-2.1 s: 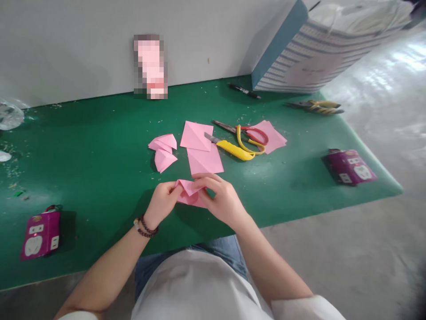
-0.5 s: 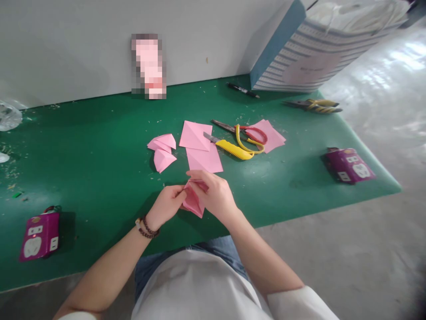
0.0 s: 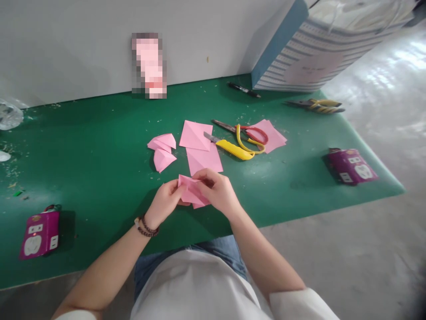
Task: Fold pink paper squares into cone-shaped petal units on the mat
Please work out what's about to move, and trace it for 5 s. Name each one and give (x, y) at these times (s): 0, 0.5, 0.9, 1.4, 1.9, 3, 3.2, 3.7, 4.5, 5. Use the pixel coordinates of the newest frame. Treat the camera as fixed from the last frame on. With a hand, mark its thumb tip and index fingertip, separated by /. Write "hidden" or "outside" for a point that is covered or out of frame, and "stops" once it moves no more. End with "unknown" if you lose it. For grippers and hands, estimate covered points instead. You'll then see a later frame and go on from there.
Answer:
pink folded paper petal: (192, 191) (190, 194) (191, 196) (190, 197) (184, 186) (190, 196) (188, 197) (189, 194) (184, 193) (176, 187)
left hand: (191, 184)/(193, 187) (189, 192)/(190, 187) (187, 195)/(190, 190) (186, 195)/(188, 186) (179, 185)/(179, 180) (192, 188)/(192, 191) (190, 189)/(191, 192) (190, 191)/(192, 183) (183, 190)/(185, 187) (177, 186)/(182, 182)
right hand: (198, 182)/(194, 180) (192, 180)/(186, 184) (193, 185)/(186, 180) (195, 187)/(189, 186) (190, 189)/(193, 173) (195, 184)/(194, 184) (193, 186)/(190, 189) (195, 186)/(188, 188) (191, 189)/(188, 189) (189, 191)/(185, 191)

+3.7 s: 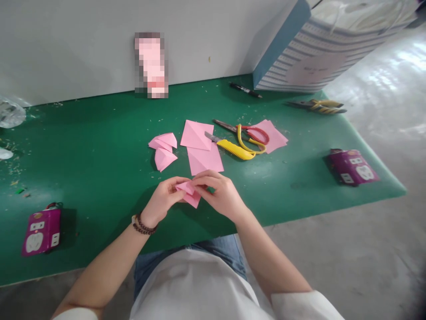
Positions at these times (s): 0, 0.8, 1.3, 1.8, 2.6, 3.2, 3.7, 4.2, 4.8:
pink folded paper petal: (190, 193) (184, 192) (176, 186) (181, 191) (190, 192) (192, 190) (190, 190) (185, 197) (190, 195)
left hand: (190, 190)/(192, 182) (183, 189)/(186, 186) (178, 185)/(182, 181) (182, 185)/(180, 182) (184, 188)/(181, 167) (188, 195)/(185, 170) (188, 194)/(189, 174) (189, 201)/(194, 181) (189, 192)/(191, 176)
right hand: (196, 185)/(189, 187) (192, 188)/(189, 188) (190, 190)/(186, 190) (197, 189)/(193, 195) (207, 191)/(205, 190) (201, 196)/(200, 178) (190, 202)/(191, 186) (189, 201)/(188, 202) (192, 196)/(194, 190)

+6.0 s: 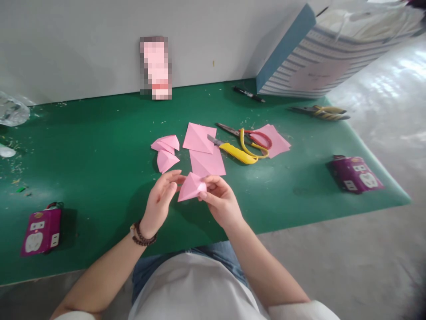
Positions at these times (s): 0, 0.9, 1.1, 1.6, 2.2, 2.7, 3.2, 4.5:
pink folded paper petal: (192, 188) (166, 158) (166, 158) (165, 158) (166, 159) stops
pink paper square: (207, 163) (207, 163) (207, 163) (207, 163) (207, 163) (207, 163) (208, 163) (192, 203)
left hand: (176, 181)/(181, 173) (158, 166)/(156, 159) (155, 166)/(159, 159) (153, 168)/(157, 157) (163, 177)/(154, 152) (159, 170)/(155, 151) (167, 172)/(163, 155) (183, 208)/(184, 208)
right hand: (199, 193)/(203, 182) (174, 163)/(167, 153) (174, 160)/(169, 153) (173, 160)/(164, 155) (178, 160)/(169, 150) (184, 162)/(177, 151) (212, 174)/(206, 167) (205, 203)/(202, 201)

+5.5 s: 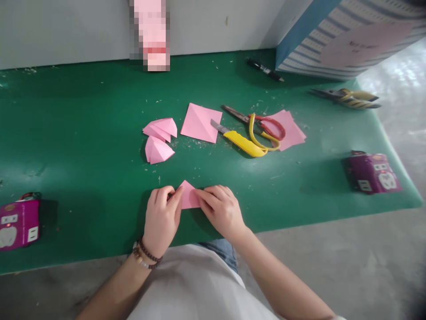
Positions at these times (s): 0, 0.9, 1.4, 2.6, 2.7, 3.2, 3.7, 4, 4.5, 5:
pink paper square: (189, 196) (191, 198) (191, 197) (184, 195) (187, 194) (189, 196) (187, 198) (189, 200) (181, 215) (182, 209)
left hand: (177, 198)/(185, 186) (186, 201)/(188, 187) (184, 201)/(189, 188) (173, 193)/(185, 189) (172, 194)/(184, 189) (171, 192)/(185, 188) (178, 203)/(188, 190) (183, 200)/(193, 181) (184, 207)/(200, 199) (172, 205)/(180, 215)
right hand: (201, 195)/(194, 192) (197, 239)/(191, 236) (200, 238)/(200, 233) (186, 205)/(185, 213) (180, 205)/(181, 213) (157, 210)/(160, 218) (203, 203)/(207, 204) (208, 208)/(208, 212) (205, 214)/(202, 208) (203, 220)/(183, 210)

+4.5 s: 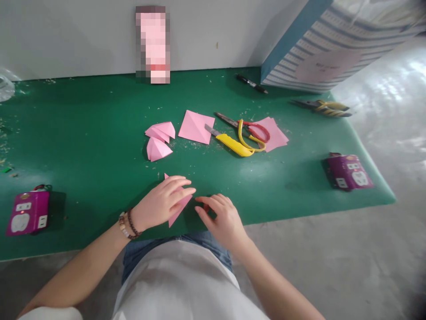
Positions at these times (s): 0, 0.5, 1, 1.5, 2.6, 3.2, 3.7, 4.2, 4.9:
pink paper square: (177, 205) (178, 200) (178, 199) (176, 189) (178, 187) stops
left hand: (180, 198)/(194, 192) (170, 195)/(176, 203) (167, 216)/(170, 212) (171, 194)/(176, 187) (172, 192)/(177, 189) (176, 191)/(179, 182) (173, 192)/(177, 183) stops
right hand: (198, 205)/(196, 201) (197, 210)/(179, 201) (193, 206)/(184, 203) (186, 186)/(181, 186) (185, 182)/(181, 184) (188, 182)/(183, 179) (181, 221)/(181, 217) (207, 200)/(210, 202) (201, 188)/(196, 182)

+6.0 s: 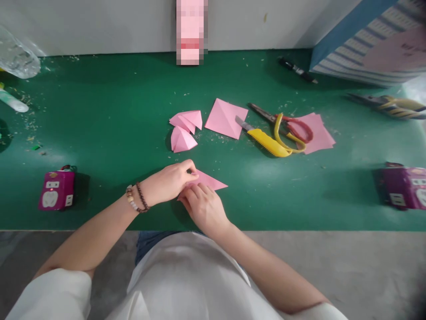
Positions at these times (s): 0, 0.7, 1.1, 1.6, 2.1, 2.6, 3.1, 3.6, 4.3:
pink paper square: (203, 180) (201, 181) (202, 184) (199, 185) (197, 184) (197, 186) (199, 197) (204, 203) (197, 201)
left hand: (191, 179)/(197, 183) (185, 189)/(198, 183) (184, 192)/(200, 183) (181, 192)/(201, 180) (185, 188)/(198, 183) (182, 183)/(203, 179) (184, 190)/(191, 189) (175, 188)/(169, 170) (189, 197)/(181, 172)
right hand: (182, 194)/(185, 198) (190, 197)/(189, 199) (200, 218)/(195, 218) (239, 189)/(237, 189) (199, 192)/(200, 200) (198, 191)/(199, 185) (219, 193)/(219, 200) (225, 206)/(220, 211) (206, 212)/(211, 199)

